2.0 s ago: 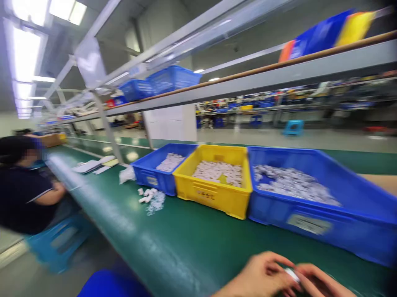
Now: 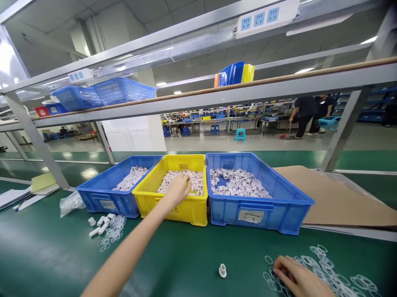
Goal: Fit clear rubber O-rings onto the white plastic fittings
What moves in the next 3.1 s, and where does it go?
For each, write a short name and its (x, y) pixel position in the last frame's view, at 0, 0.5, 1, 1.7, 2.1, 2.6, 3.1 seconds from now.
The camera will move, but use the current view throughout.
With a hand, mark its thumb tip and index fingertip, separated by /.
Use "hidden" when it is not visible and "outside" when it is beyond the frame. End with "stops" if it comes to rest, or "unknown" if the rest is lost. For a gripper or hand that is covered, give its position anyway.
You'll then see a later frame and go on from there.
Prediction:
white plastic flanged fitting: hidden hidden hidden (259, 281) (255, 281) (248, 273) (212, 240)
left hand: (193, 187)/(192, 186) (190, 199)/(184, 198) (194, 176)/(191, 176) (257, 282)/(252, 262) (257, 282)/(254, 274) (251, 272)/(248, 270) (217, 243)/(217, 245)
right hand: (274, 269)/(280, 278) (288, 258)/(291, 265) (290, 261)/(289, 263) (263, 276)/(265, 281) (258, 277)/(263, 284) (255, 276)/(257, 287) (261, 266)/(262, 276)

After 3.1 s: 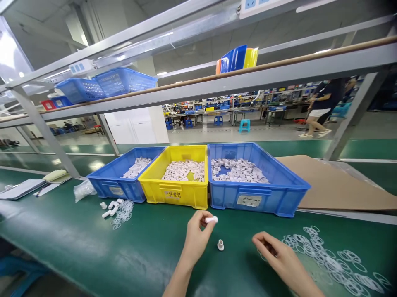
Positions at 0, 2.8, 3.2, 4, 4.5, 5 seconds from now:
white plastic flanged fitting: (212, 219) (210, 237) stops
white plastic tube fitting: hidden hidden hidden hidden (194, 223) (259, 264)
white plastic tube fitting: hidden hidden hidden hidden (182, 229) (245, 262)
white plastic tube fitting: hidden hidden hidden hidden (184, 249) (253, 285)
left hand: (216, 222)/(215, 223) (124, 179)/(125, 180) (148, 178)/(146, 177) unknown

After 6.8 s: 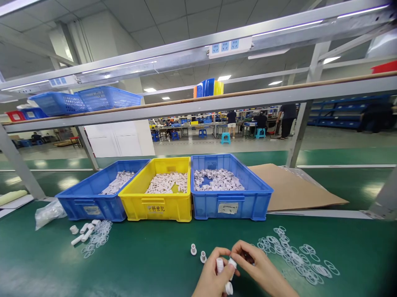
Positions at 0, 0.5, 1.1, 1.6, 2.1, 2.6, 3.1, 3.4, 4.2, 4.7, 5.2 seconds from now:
left hand: (235, 263)/(232, 257) (234, 263)/(231, 261) (235, 263)/(232, 262) (236, 264)/(232, 262) (236, 266)/(233, 265) (236, 266)/(234, 266) (237, 267)/(234, 267) (237, 267)/(234, 268) (235, 267)/(233, 268) (231, 261)/(229, 263) (229, 258)/(228, 263)

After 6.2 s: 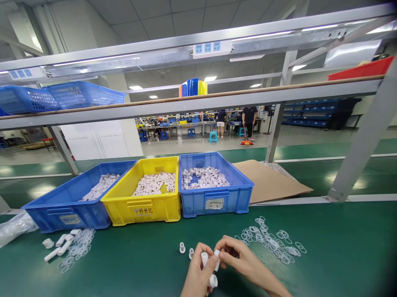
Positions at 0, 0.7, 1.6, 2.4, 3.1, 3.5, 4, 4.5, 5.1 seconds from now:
white plastic flanged fitting: (182, 247) (182, 247) (181, 251) (175, 248) (171, 246) stops
white plastic tube fitting: (217, 258) (168, 234) (180, 245) (175, 243) (170, 241) stops
white plastic tube fitting: (205, 259) (155, 241) hidden (178, 247) (221, 280) (221, 283) (224, 280) (224, 282) (223, 278)
white plastic tube fitting: (213, 281) (161, 257) hidden (180, 268) (218, 293) (216, 291) (213, 289) (209, 287) (209, 287)
left hand: (216, 254)/(213, 258) (167, 235)/(168, 235) (179, 248)/(181, 247) (186, 241)/(190, 244) (222, 274)/(226, 277) (221, 276)/(224, 278) (223, 279)/(228, 275) (226, 280)/(224, 277) (224, 279)/(222, 269)
right hand: (217, 251)/(217, 257) (222, 241)/(221, 250) (227, 237)/(226, 246) (234, 243)/(232, 246) (233, 244)/(230, 247) (234, 244)/(232, 245) (235, 243)/(232, 245) (234, 238)/(231, 242) (229, 235)/(230, 242)

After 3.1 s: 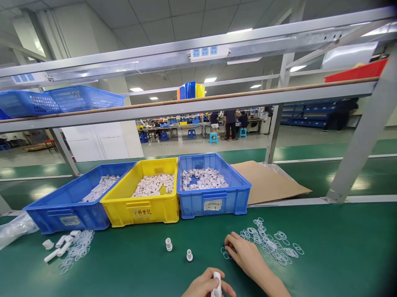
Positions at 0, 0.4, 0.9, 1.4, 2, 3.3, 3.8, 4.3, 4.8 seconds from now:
white plastic tube fitting: (217, 281) (218, 284) (220, 281) (221, 284) (219, 279) (210, 266) (208, 268) (210, 267) (207, 245)
white plastic tube fitting: (215, 294) (212, 292) (209, 290) (206, 288) (205, 288) (209, 290) (209, 291) (205, 286) outside
clear rubber O-ring: hidden hidden hidden hidden (224, 238) (215, 250) hidden hidden hidden
left hand: (218, 275)/(223, 278) (217, 277)/(221, 279) (219, 280)/(225, 276) (222, 281)/(221, 278) (220, 280)/(219, 271) (213, 264)/(211, 252) (214, 267)/(212, 262) (207, 259)/(207, 266) (193, 289)/outside
right hand: (230, 245)/(228, 248) (231, 245)/(230, 247) (233, 244)/(230, 246) (231, 240)/(229, 243) (226, 236)/(227, 243) (217, 249)/(220, 258) (212, 262)/(219, 274) (212, 264)/(211, 263) (202, 243)/(203, 246)

